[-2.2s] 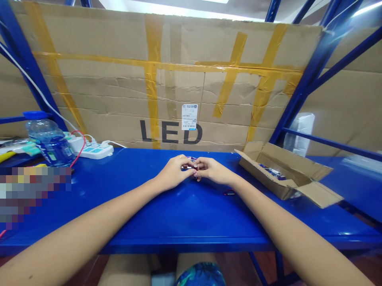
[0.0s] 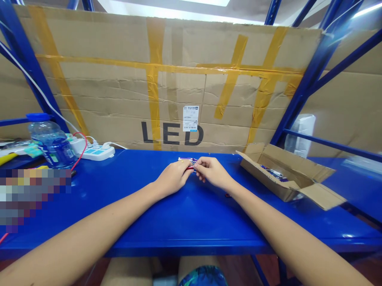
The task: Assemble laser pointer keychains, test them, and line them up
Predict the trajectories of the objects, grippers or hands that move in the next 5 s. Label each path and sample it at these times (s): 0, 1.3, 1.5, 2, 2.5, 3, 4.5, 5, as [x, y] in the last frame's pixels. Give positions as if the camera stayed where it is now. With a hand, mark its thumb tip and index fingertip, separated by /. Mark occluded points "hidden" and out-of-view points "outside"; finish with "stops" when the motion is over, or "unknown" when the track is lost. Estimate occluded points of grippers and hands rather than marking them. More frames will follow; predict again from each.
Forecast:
red laser pointer with key ring: [191, 167] [192, 162] [193, 165] [197, 166] [199, 166] [197, 168] [201, 170] [197, 170]
left hand: [192, 169]/[191, 172] [190, 164]/[197, 161] [190, 162]/[194, 162] [191, 165]/[190, 168] [192, 165]/[191, 168] [192, 169]/[192, 172] stops
right hand: [192, 165]/[196, 171] [195, 163]/[194, 167] [193, 168]/[190, 171] [195, 165]/[196, 168] [198, 166]/[197, 168] [196, 167]/[194, 173] [195, 173]/[197, 172] [198, 171]/[199, 175]

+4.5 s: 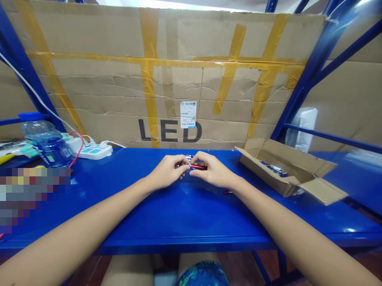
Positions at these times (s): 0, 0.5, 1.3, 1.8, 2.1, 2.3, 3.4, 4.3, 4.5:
red laser pointer with key ring: [198, 167] [195, 167] [195, 160] [186, 157] [188, 163] [185, 166] [186, 167] [187, 163] [187, 163]
red carabiner clip: [228, 191] [228, 191] [228, 191] [221, 190] [209, 182] [204, 177] [197, 170] [198, 165] [197, 165]
left hand: [191, 168]/[190, 170] [192, 169]/[190, 170] [188, 159]/[185, 161] [184, 155]/[181, 156] [184, 155]/[180, 156] [185, 153]/[182, 154] [191, 169]/[190, 172] [194, 168]/[191, 164] [194, 167]/[190, 165]
right hand: [193, 170]/[194, 169] [196, 168]/[197, 172] [201, 161]/[202, 155] [215, 191]/[222, 190] [215, 192]/[210, 190] [211, 186]/[205, 183] [194, 169]/[200, 173] [197, 165]/[197, 173] [195, 166]/[196, 173]

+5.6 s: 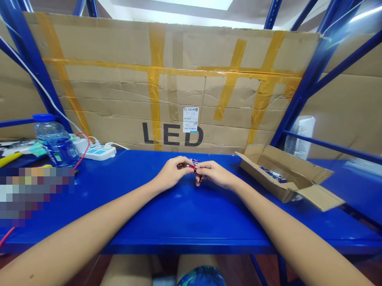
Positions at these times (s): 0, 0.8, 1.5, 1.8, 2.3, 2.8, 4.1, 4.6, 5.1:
left hand: [194, 169]/[194, 166] [168, 142]/[185, 153] [171, 144]/[188, 156] stops

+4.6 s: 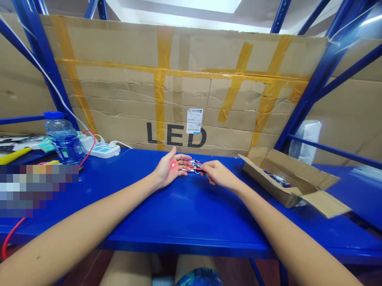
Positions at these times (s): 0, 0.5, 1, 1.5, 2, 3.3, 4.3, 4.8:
red laser pointer with key ring: [199, 170] [199, 171] [199, 170] [198, 171] [197, 174] [188, 159] [191, 168] [200, 171]
left hand: [176, 145]/[191, 158] [176, 146]/[191, 158] [176, 145]/[192, 159] [177, 145]/[193, 161] [199, 173]/[197, 171] [186, 159]/[187, 160] [197, 172]/[191, 171] [196, 169]/[196, 170]
right hand: [201, 166]/[203, 175] [199, 168]/[202, 178] [200, 166]/[204, 177] [197, 166]/[205, 176] [196, 167]/[204, 176] [203, 164]/[203, 165] [201, 160]/[206, 157] [200, 163]/[205, 159]

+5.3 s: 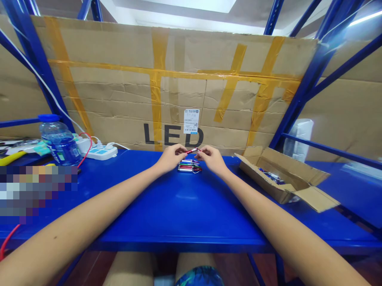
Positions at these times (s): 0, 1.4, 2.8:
red laser pointer with key ring: [189, 152] [185, 152] [184, 159]
red carabiner clip: [200, 151] [196, 154] [198, 160]
right hand: [197, 152]/[199, 154] [200, 155]/[197, 156] [199, 161]/[195, 161]

